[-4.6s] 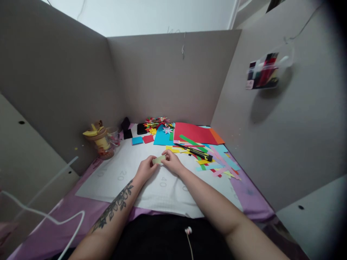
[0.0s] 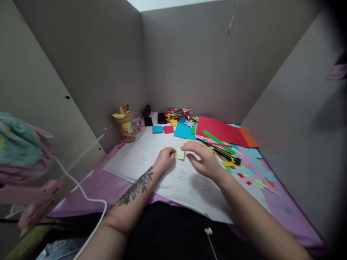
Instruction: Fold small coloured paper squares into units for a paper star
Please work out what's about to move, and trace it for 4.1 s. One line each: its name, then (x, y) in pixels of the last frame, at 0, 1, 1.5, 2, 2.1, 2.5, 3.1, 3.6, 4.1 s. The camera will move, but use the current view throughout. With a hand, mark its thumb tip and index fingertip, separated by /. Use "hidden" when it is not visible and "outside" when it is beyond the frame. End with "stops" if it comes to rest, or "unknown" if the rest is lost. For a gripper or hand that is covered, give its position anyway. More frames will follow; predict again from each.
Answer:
left hand: (172, 154)/(177, 153) (176, 164)/(183, 163) (176, 165)/(182, 165) (178, 164)/(183, 163) (178, 165)/(183, 165) (178, 165)/(181, 166) (174, 158)/(179, 158) (177, 160)/(177, 160) (177, 156)/(177, 157)

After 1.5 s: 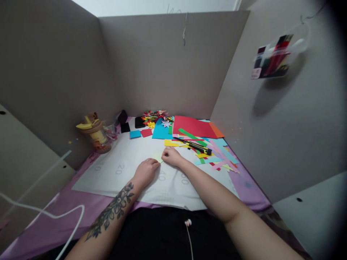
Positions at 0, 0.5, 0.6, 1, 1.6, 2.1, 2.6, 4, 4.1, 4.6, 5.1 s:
left hand: (155, 168)/(161, 166) (156, 167)/(161, 165) (156, 167)/(161, 167) (156, 168)/(160, 167) (152, 162)/(157, 161) (155, 163)/(155, 163) (155, 159)/(155, 160) (154, 156)/(155, 155) (153, 156)/(156, 155) (154, 156)/(156, 156) (160, 159)/(160, 158)
right hand: (163, 157)/(163, 158) (163, 157)/(163, 159) (163, 157)/(163, 159) (165, 155)/(165, 153) (167, 159)/(162, 162) (163, 164)/(161, 165) unknown

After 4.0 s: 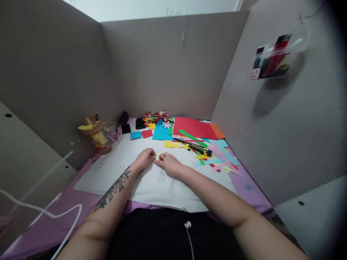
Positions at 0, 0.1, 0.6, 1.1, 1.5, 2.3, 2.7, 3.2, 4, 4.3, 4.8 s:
pale yellow-green paper square: (157, 157) (157, 158) (157, 160) (161, 159) (163, 155) (163, 158) (162, 158) (155, 156) (158, 161) (158, 160) (160, 164)
left hand: (154, 157)/(155, 156) (153, 157)/(155, 156) (154, 157)/(156, 157) (159, 160)/(160, 159) (158, 158)/(158, 160) (158, 159)/(158, 161) (157, 161)/(159, 158) (156, 160)/(153, 153) (153, 162)/(159, 162) (153, 163)/(159, 163) (155, 171)/(162, 170)
right hand: (163, 166)/(154, 163) (162, 166)/(153, 162) (166, 162)/(161, 164) (164, 160)/(162, 161) (164, 157)/(162, 148) (164, 160)/(162, 149) (165, 160)/(162, 149) (160, 161)/(157, 162) (160, 162)/(159, 164) (160, 162)/(159, 164) (163, 164)/(162, 165)

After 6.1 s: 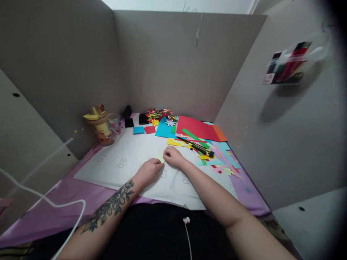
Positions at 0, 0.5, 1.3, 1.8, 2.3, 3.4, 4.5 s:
left hand: (161, 168)/(164, 168) (160, 168)/(164, 169) (160, 169)/(164, 170) (161, 170)/(164, 170) (152, 165)/(158, 167) (156, 159)/(160, 158) (157, 157)/(157, 159)
right hand: (165, 156)/(164, 158) (165, 156)/(164, 157) (169, 151)/(168, 150) (169, 163)/(164, 165) (169, 164)/(163, 165) (166, 163)/(159, 162) (164, 167)/(160, 169)

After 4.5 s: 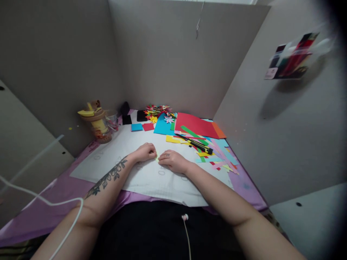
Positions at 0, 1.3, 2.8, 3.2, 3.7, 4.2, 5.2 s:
pale yellow-green paper square: (158, 157) (158, 158) (157, 157) (157, 157) (156, 155) (155, 155) (158, 145)
left hand: (155, 155)/(155, 156) (155, 155)/(155, 157) (155, 154)/(156, 156) (155, 154)/(155, 155) (150, 151)/(155, 149) (151, 147)/(155, 148) (157, 148)/(154, 148)
right hand: (162, 164)/(159, 166) (164, 163)/(158, 164) (165, 163)/(158, 164) (164, 163)/(158, 165) (164, 164)/(158, 164) (164, 164)/(157, 165) (161, 150)/(163, 153)

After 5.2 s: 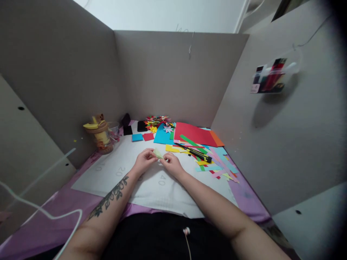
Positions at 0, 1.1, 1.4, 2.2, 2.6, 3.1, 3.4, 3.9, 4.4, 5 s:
left hand: (157, 158)/(154, 158) (154, 160)/(151, 153) (150, 155)/(146, 150) (156, 158)/(153, 161) (156, 157)/(153, 160) (155, 159)/(151, 159) (154, 160)/(151, 162) (154, 160)/(153, 157) stops

